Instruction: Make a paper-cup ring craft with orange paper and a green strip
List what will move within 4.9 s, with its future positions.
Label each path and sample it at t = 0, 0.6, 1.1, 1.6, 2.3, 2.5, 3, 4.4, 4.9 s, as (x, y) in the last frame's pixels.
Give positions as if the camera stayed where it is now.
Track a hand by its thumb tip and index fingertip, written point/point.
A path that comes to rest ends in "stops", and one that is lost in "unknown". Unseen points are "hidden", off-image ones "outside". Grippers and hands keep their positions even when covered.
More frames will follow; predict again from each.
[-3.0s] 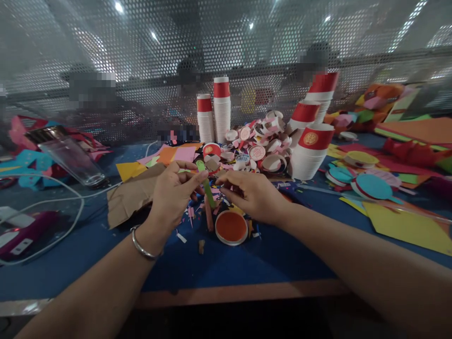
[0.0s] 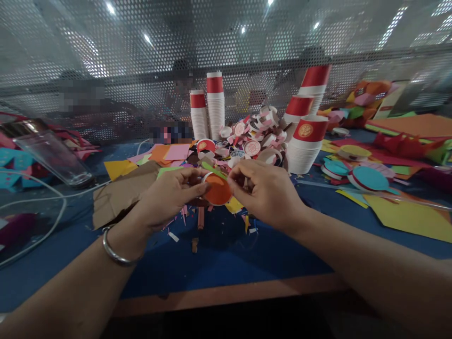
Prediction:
white paper-cup ring with orange paper disc: (216, 189) (220, 178) (216, 175) (215, 174) (213, 175) (212, 174) (211, 171) (208, 170) (208, 177)
green paper strip: (215, 170) (210, 176) (211, 176) (209, 173) (209, 175) (209, 174) (208, 173) (205, 170) (206, 179)
left hand: (220, 186)/(216, 181) (221, 181)/(218, 183) (209, 175)/(216, 177) (203, 171)/(214, 169) (202, 166)/(210, 167) (203, 165)/(209, 166) (203, 163)/(207, 165) (201, 159)/(204, 163) unknown
right hand: (232, 181)/(234, 186) (221, 189)/(227, 190) (232, 174)/(235, 171) (227, 183)/(230, 170) (220, 184)/(228, 169) (219, 182)/(228, 167) (219, 178)/(225, 169) (216, 184)/(222, 174) (215, 185)/(219, 174)

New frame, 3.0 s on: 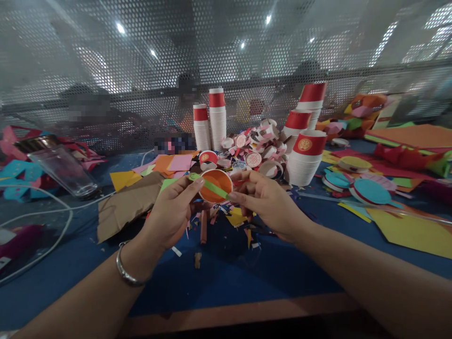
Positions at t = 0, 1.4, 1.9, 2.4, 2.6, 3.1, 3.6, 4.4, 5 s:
white paper-cup ring with orange paper disc: (215, 186) (211, 186) (212, 192) (213, 190) (214, 189) (214, 187) (203, 172) (209, 177) (200, 173)
green paper strip: (213, 187) (211, 185) (212, 193) (213, 191) (214, 191) (218, 215) stops
right hand: (223, 193)/(229, 183) (220, 199)/(226, 188) (219, 200)/(223, 188) (219, 200)/(223, 191) (222, 196)/(225, 190) (259, 211)/(259, 213) (275, 226)/(277, 228) (237, 186)/(243, 185) unknown

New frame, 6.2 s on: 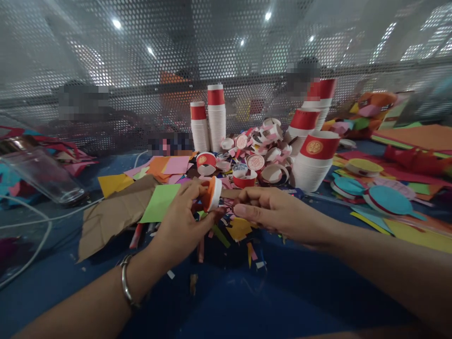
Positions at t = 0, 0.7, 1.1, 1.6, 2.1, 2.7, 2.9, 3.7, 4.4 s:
white paper-cup ring with orange paper disc: (213, 195) (219, 200) (221, 198) (220, 197) (222, 198) (220, 207) (212, 217) (222, 235) (227, 244)
small metal craft blade: (227, 207) (232, 212) (232, 211) (234, 202) (236, 202) (242, 199) (237, 203) (232, 213) (238, 214)
left hand: (221, 205)/(214, 204) (232, 211)/(218, 212) (227, 209)/(219, 211) (219, 209)/(214, 212) (222, 213)/(216, 216) (213, 195)/(209, 198) (217, 196)/(211, 199) (230, 214)/(222, 212) (246, 225)/(233, 218)
right hand: (226, 207)/(234, 214) (228, 218)/(245, 220) (231, 212)/(244, 220) (236, 202)/(252, 215) (236, 202)/(250, 216) (241, 199)/(254, 214) (238, 213)/(248, 211) (229, 224)/(242, 216) (235, 216)/(246, 223)

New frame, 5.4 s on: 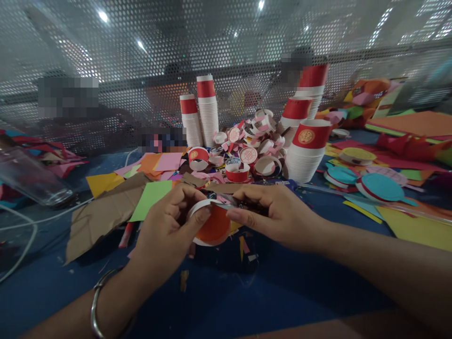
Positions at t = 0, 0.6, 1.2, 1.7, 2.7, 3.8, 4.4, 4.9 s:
white paper-cup ring with orange paper disc: (210, 222) (212, 220) (213, 219) (215, 230) (212, 234) (214, 209) (211, 219) (195, 203)
left hand: (214, 203)/(204, 206) (219, 207)/(206, 210) (213, 209)/(207, 208) (222, 214)/(213, 217) (224, 219)/(212, 218) (220, 202)/(208, 200) (228, 262)/(224, 183) (218, 235)/(208, 175)
right hand: (224, 213)/(235, 218) (224, 217)/(235, 221) (224, 216)/(241, 222) (223, 220)/(242, 225) (225, 219)/(250, 229) (223, 211)/(232, 213) (226, 224)/(222, 212) (225, 205)/(215, 206)

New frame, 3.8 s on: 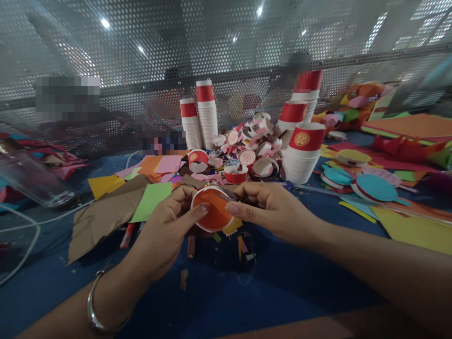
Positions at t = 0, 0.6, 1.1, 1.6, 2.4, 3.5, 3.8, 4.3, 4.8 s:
white paper-cup ring with orange paper disc: (213, 209) (209, 218) (195, 204) (201, 209) (209, 222) (211, 225) (209, 225) (195, 210) (225, 226)
left hand: (218, 202)/(207, 200) (225, 259)/(222, 184) (216, 234)/(207, 177) (214, 241)/(210, 184) (222, 248)/(224, 195) (228, 251)/(224, 196) (227, 250)/(222, 197) (225, 227)/(199, 188) (234, 258)/(218, 195)
right hand: (221, 210)/(230, 213) (224, 222)/(220, 212) (223, 205)/(214, 207) (220, 216)/(221, 217) (218, 222)/(229, 230) (220, 226)/(228, 231) (220, 227)/(230, 233) (222, 217)/(213, 206) (225, 216)/(233, 210)

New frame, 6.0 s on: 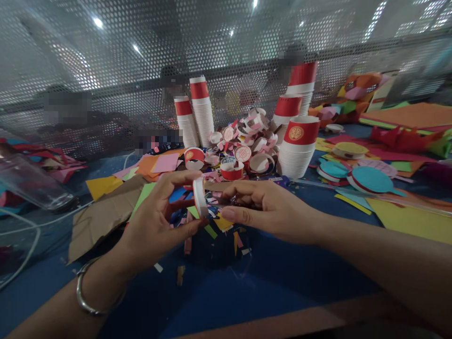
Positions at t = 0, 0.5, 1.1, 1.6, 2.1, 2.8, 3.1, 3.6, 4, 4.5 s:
white paper-cup ring with orange paper disc: (201, 199) (204, 199) (205, 202) (206, 204) (207, 206) (201, 221) (211, 238) (227, 244) (222, 251) (220, 253)
small metal craft blade: (215, 210) (212, 215) (213, 218) (213, 215) (215, 217) (221, 197) hidden hidden hidden hidden
left hand: (209, 217)/(203, 177) (208, 219)/(209, 178) (205, 221)/(209, 182) (204, 220)/(211, 186) (203, 218)/(214, 191) (202, 200)/(218, 214) (218, 203)/(225, 246) (221, 222)/(219, 254) (229, 233)/(223, 257) (231, 239)/(227, 249)
right hand: (217, 214)/(214, 210) (216, 221)/(219, 222) (216, 225)/(228, 230) (217, 219)/(228, 225) (218, 223)/(226, 229) (221, 204)/(228, 200) (216, 226)/(229, 211) (220, 220)/(235, 217) (218, 225)/(234, 221) (215, 221)/(233, 223)

